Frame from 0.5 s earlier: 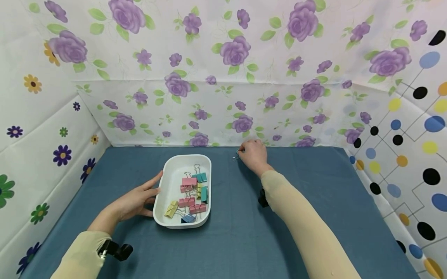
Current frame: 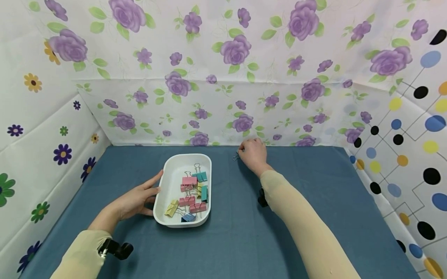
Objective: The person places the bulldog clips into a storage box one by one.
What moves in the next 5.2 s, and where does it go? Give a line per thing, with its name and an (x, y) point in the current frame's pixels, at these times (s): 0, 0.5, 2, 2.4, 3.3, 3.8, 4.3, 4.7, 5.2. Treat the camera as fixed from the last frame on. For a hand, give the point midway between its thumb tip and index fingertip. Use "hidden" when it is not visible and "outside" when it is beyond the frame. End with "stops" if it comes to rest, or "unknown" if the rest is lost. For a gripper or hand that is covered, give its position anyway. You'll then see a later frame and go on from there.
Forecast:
teal bulldog clip: (237, 153) (237, 154) (239, 149) (239, 149) (236, 151) (229, 151) (221, 153) (215, 153) (208, 152)
right hand: (236, 151) (237, 149) (241, 144) (241, 143) (239, 144) (232, 145) (224, 144) (218, 145) (210, 145)

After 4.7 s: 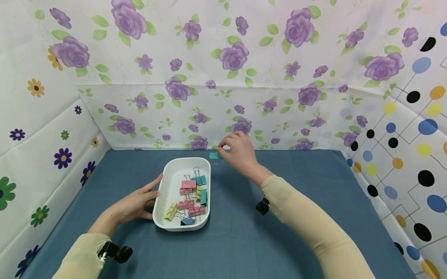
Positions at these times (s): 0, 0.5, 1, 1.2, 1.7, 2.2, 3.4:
teal bulldog clip: (214, 156) (207, 156) (201, 157) (199, 158) (196, 161) (197, 179) (197, 179)
right hand: (217, 148) (210, 148) (203, 149) (201, 150) (197, 153) (197, 151) unknown

